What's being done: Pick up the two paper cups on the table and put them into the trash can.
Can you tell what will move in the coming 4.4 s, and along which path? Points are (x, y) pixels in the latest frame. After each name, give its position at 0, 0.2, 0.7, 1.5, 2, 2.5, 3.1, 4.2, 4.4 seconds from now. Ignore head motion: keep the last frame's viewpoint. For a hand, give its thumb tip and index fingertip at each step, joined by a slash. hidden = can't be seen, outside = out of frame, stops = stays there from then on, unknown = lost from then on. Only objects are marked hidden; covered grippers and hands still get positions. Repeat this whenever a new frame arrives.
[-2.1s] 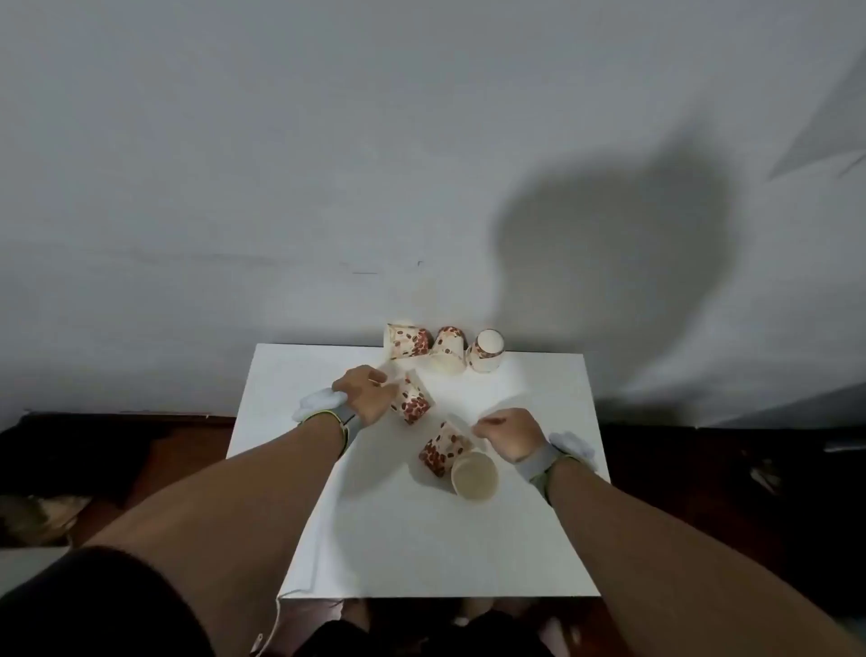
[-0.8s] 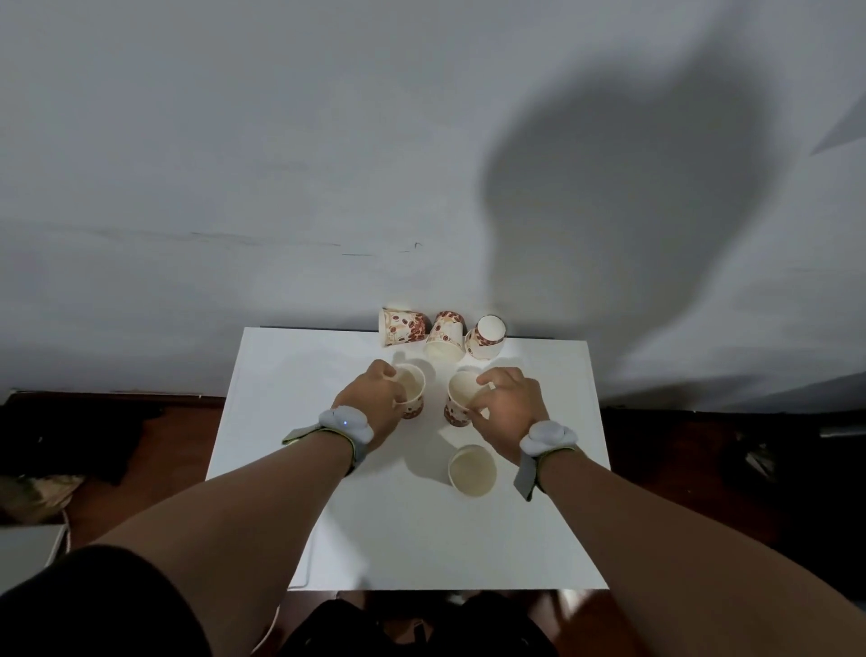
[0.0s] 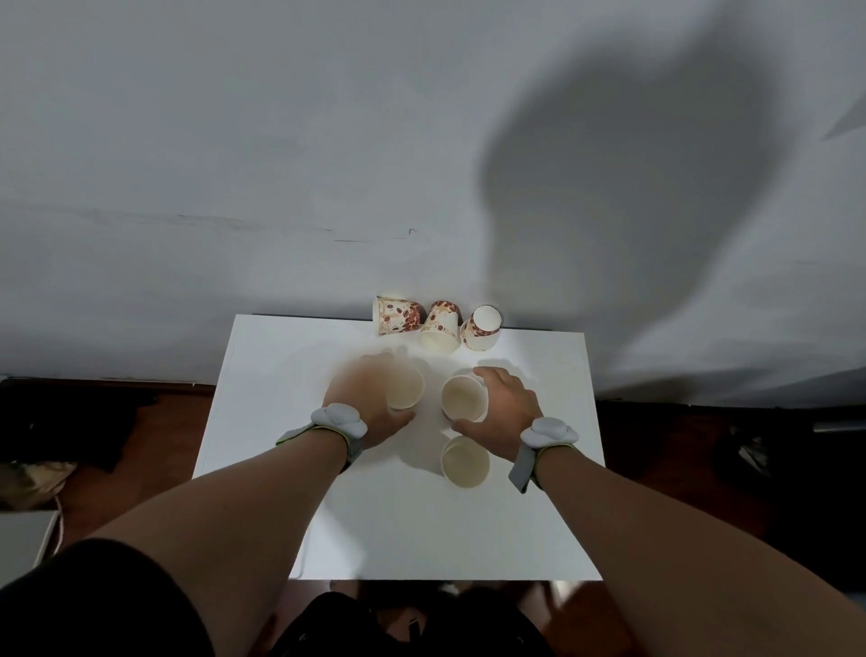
paper cup with red pattern: (403, 386) (401, 387) (405, 381) (506, 377) (577, 382) (638, 403) (659, 423) (631, 397) (628, 397)
paper cup with red pattern: (464, 398) (461, 399) (468, 395) (587, 403) (654, 407) (707, 431) (713, 458) (609, 436) (597, 437)
left hand: (416, 409)/(389, 354) (416, 406)/(389, 356) (418, 403)/(397, 358) (521, 405)/(497, 351) (590, 411)/(567, 356) (652, 434)/(630, 377) (675, 453)/(651, 402) (638, 419)/(625, 385) (635, 418)/(623, 385)
right hand: (448, 424)/(473, 373) (446, 426)/(461, 377) (451, 417)/(470, 373) (567, 427)/(595, 380) (634, 430)/(658, 386) (689, 451)/(712, 410) (698, 472)/(723, 439) (600, 447)/(618, 424) (586, 447)/(606, 426)

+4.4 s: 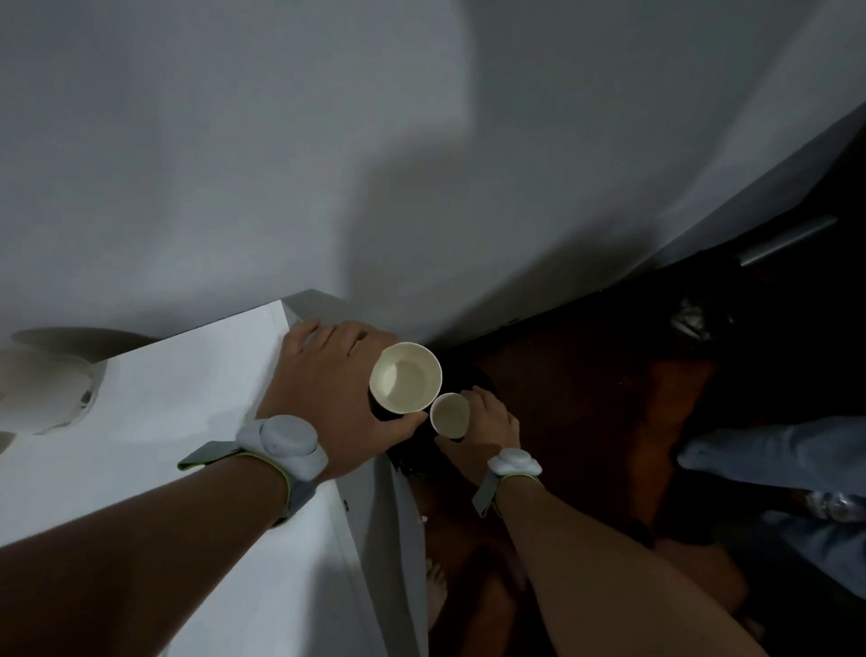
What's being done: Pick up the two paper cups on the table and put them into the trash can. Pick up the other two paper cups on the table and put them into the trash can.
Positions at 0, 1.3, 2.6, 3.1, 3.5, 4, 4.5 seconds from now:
paper cup with red pattern: (405, 378) (403, 373) (449, 419) (441, 423) (428, 448) (380, 538) hidden
left hand: (422, 414)/(396, 358) (422, 409)/(393, 342) (453, 439)/(442, 397) (432, 439)/(422, 408) (470, 439)/(450, 434) (457, 476)/(426, 418) outside
right hand: (435, 439)/(462, 391) (432, 444)/(455, 400) (515, 517)/(549, 482) (490, 525)/(520, 495) unknown

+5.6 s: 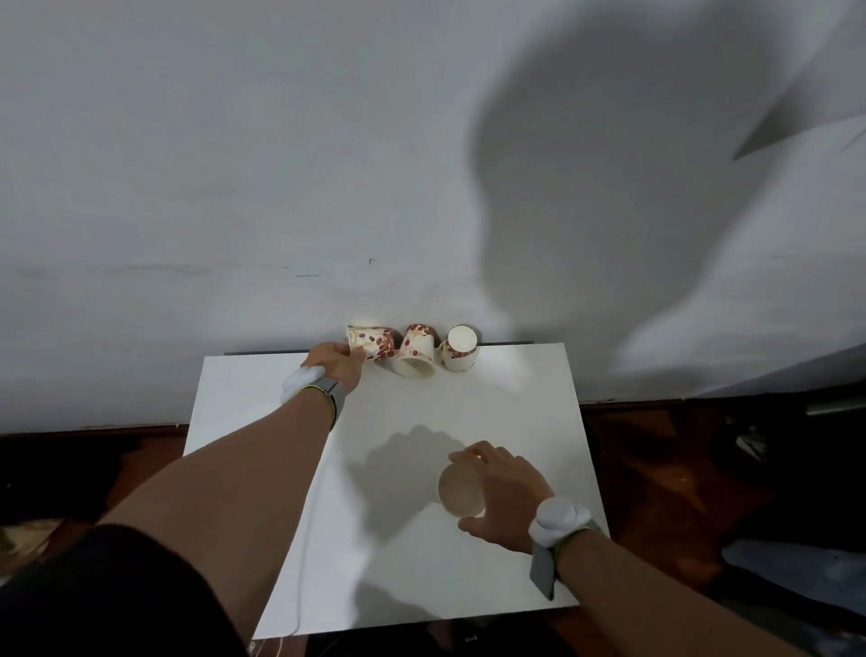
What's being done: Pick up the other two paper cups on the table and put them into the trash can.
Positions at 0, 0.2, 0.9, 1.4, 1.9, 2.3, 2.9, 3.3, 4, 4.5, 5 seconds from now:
paper cup with red pattern: (460, 488) (482, 475) (509, 457) (499, 463) (497, 468) (507, 462) (625, 438) (685, 442) (621, 438) (583, 434) (568, 433)
paper cup with red pattern: (369, 343) (363, 342) (411, 427) (413, 446) (412, 450) (429, 446) (568, 414) (639, 404) (602, 387) (607, 380) (609, 379)
left hand: (364, 343)/(352, 349) (354, 348)/(348, 354) (406, 454)/(402, 449) (402, 480)/(403, 451) (433, 477)/(405, 426) (443, 473)/(425, 422) (587, 444)/(569, 388) (655, 432)/(642, 380) (617, 405)/(603, 372) (622, 399)/(604, 365) (627, 397)/(607, 363)
right hand: (458, 517)/(450, 451) (472, 504)/(476, 439) (494, 484)/(515, 425) (484, 489)/(508, 431) (478, 496)/(505, 437) (493, 485)/(516, 435) (601, 461)/(635, 414) (660, 456)/(694, 423) (609, 450)/(628, 425) (574, 441)/(586, 427) (561, 443)/(583, 421)

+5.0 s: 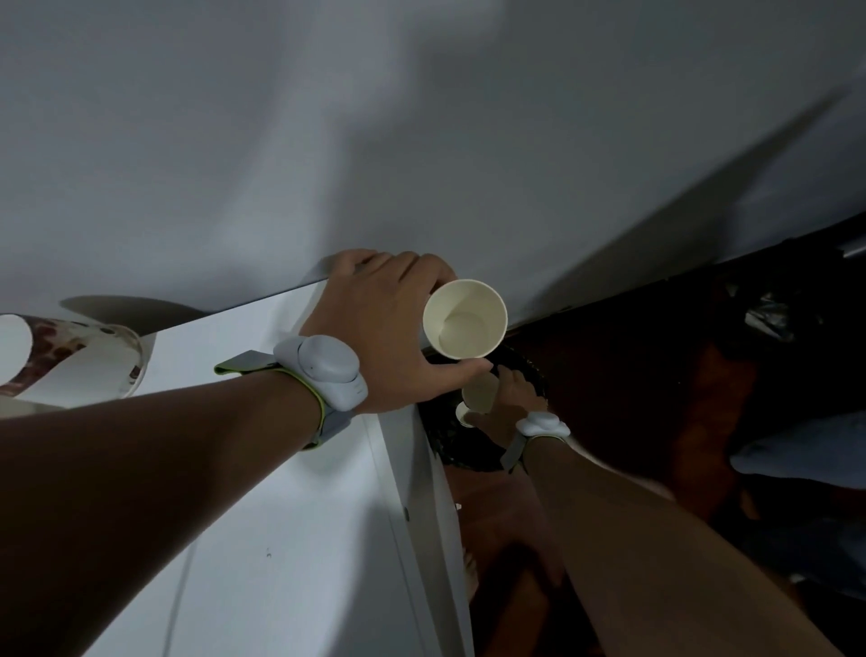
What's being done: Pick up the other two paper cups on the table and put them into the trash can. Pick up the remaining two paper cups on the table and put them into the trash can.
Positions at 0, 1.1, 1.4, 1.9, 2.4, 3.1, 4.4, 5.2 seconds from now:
paper cup with red pattern: (479, 393) (466, 410) (466, 410) (466, 410) (466, 410) hidden hidden hidden
paper cup with red pattern: (464, 320) (465, 323) (465, 323) (521, 363) (497, 416) (460, 421) hidden hidden
paper cup with red pattern: (2, 391) (2, 391) (2, 391) (2, 391) (2, 391) (2, 391) (2, 391) outside
left hand: (488, 358)/(446, 292) (485, 361)/(452, 300) (485, 365)/(451, 302) (501, 380)/(465, 254) (492, 365)/(464, 250) (487, 349)/(457, 252) (176, 449)/(166, 363) outside
right hand: (465, 414)/(501, 368) (495, 277)/(497, 296) (490, 297)/(493, 300) (545, 354)/(548, 360) (521, 417)/(515, 424) (509, 439)/(519, 446) (529, 416)/(508, 420) outside/(95, 393)

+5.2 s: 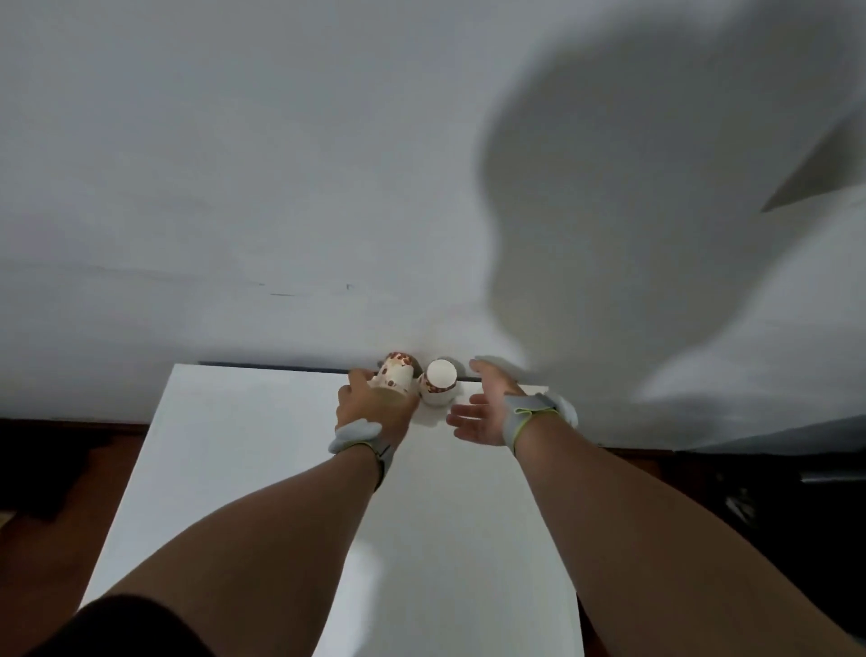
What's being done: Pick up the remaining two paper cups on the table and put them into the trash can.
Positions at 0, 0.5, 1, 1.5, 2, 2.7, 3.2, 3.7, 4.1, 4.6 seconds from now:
paper cup with red pattern: (395, 374) (394, 377) (380, 382) (381, 404) (384, 408) (376, 417) (428, 408) (546, 427) (581, 447) (567, 445)
paper cup with red pattern: (438, 381) (438, 388) (435, 414) (444, 420) (445, 423) (475, 439) (512, 432) (628, 458) (641, 493) (603, 496)
left hand: (417, 387)/(374, 376) (401, 397)/(375, 379) (401, 393)/(371, 363) (393, 420)/(370, 382) (391, 429)/(371, 394) (395, 443)/(365, 389) (448, 442)/(422, 390) (576, 465)/(558, 408) (609, 484)/(601, 429) (585, 469)/(581, 427)
right hand: (466, 365)/(462, 402) (435, 371)/(435, 381) (448, 422)/(447, 426) (453, 428)/(453, 399) (446, 431)/(458, 420) (458, 465)/(490, 416) (494, 455)/(525, 415) (608, 481)/(646, 449) (622, 509)/(659, 478) (589, 510)/(618, 483)

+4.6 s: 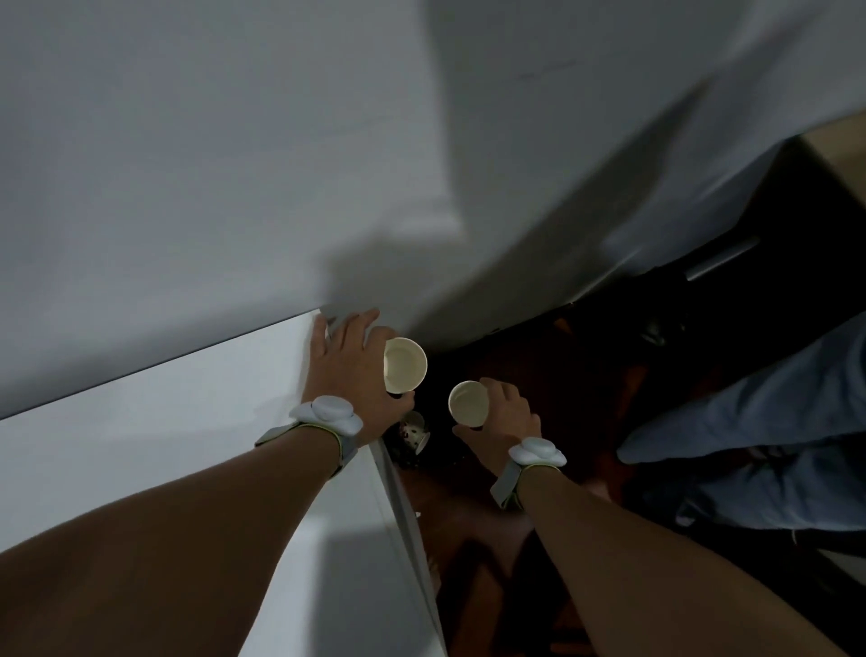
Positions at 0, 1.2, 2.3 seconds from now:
paper cup with red pattern: (403, 366) (407, 368) (456, 437)
paper cup with red pattern: (468, 404) (443, 433) hidden
left hand: (410, 394)/(392, 342) (419, 397)/(398, 348) (434, 461)/(472, 419)
right hand: (452, 430)/(481, 381) (446, 461)/(473, 444) (374, 529)/(401, 508)

